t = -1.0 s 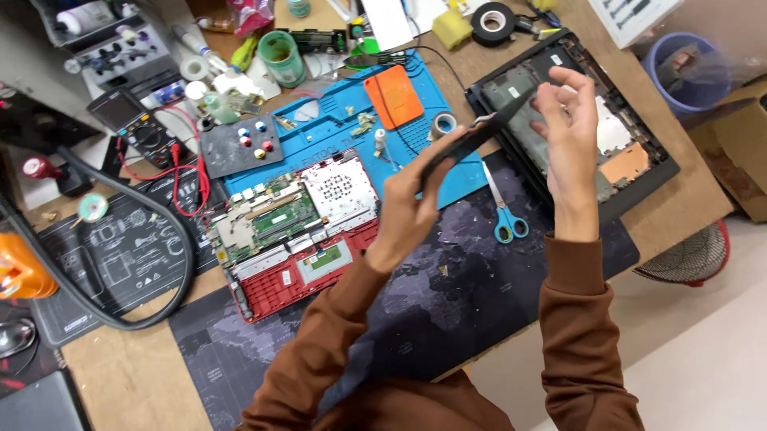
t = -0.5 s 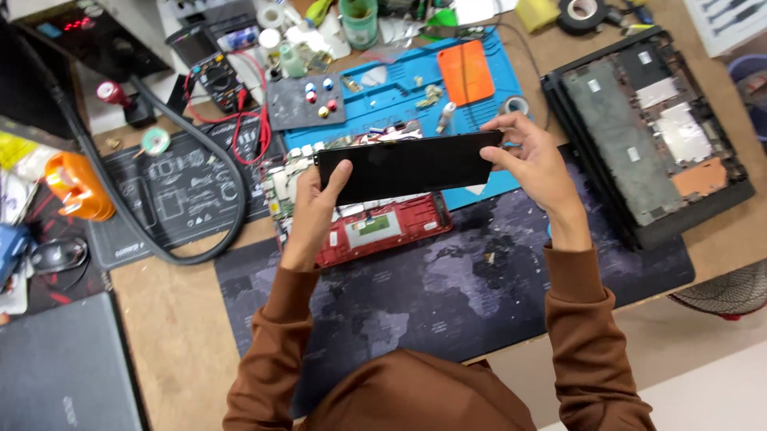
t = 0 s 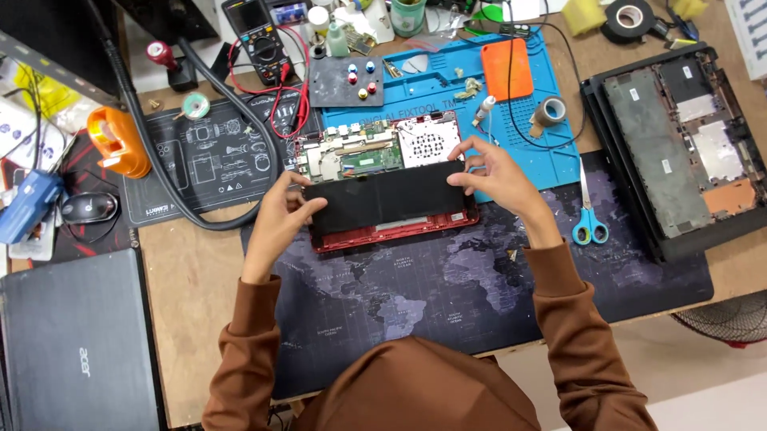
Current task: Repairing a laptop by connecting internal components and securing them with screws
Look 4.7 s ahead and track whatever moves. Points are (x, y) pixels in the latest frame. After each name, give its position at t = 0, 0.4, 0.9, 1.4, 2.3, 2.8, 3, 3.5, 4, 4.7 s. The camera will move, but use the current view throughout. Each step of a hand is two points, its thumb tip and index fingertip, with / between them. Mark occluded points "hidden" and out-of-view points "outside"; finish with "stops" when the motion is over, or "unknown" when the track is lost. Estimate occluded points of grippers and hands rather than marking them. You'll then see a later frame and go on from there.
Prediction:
flat black laptop battery: (386, 198) (389, 205) (391, 207) (390, 211) stops
left hand: (325, 204)/(311, 186) (329, 212)/(317, 198) (326, 221)/(316, 197) (325, 224)/(312, 177) (416, 234)/(420, 195) (377, 212)/(381, 192) (317, 170)/(325, 163) (271, 93)/(274, 83) (295, 96)/(281, 77) (289, 95)/(279, 78)
right hand: (450, 180)/(450, 153) (449, 189)/(449, 166) (448, 203)/(445, 175) (448, 202)/(444, 176) (458, 191)/(447, 175) (434, 176)/(435, 161) (426, 168)/(426, 150) (301, 38)/(291, 23) outside outside

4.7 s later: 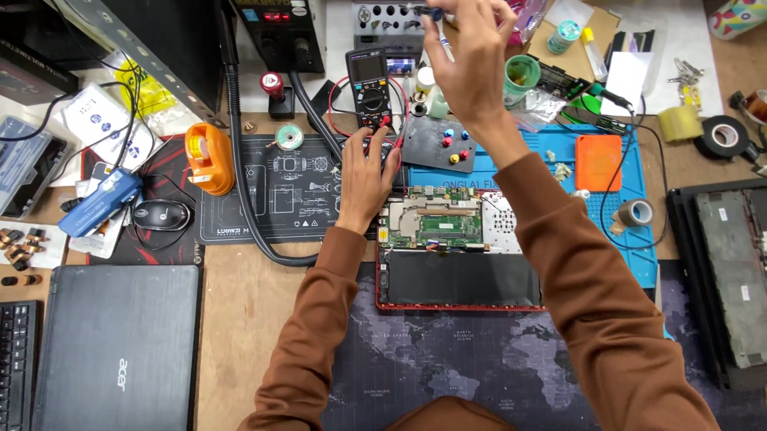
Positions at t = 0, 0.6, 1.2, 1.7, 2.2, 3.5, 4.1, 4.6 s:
dark blue precision screwdriver: (429, 12) (578, 171) (580, 226) (582, 224) (585, 228) (656, 298) (656, 289) (625, 267)
tiny screw: hidden hidden hidden hidden hidden (514, 242) (523, 246) (590, 277)
left hand: (394, 150)/(386, 131) (404, 156)/(394, 136) (455, 164)/(450, 161) (494, 160)/(494, 162) (510, 159)/(506, 163) (511, 242)/(513, 242) (518, 245)/(522, 244) (531, 289)/(546, 268)
right hand: (425, 19)/(434, 5) (581, 167)/(594, 156) (569, 218)/(558, 211) (575, 217)/(563, 209) (579, 220)/(568, 210) (663, 299)/(672, 298) (664, 290)/(682, 289) (627, 268)/(664, 259)

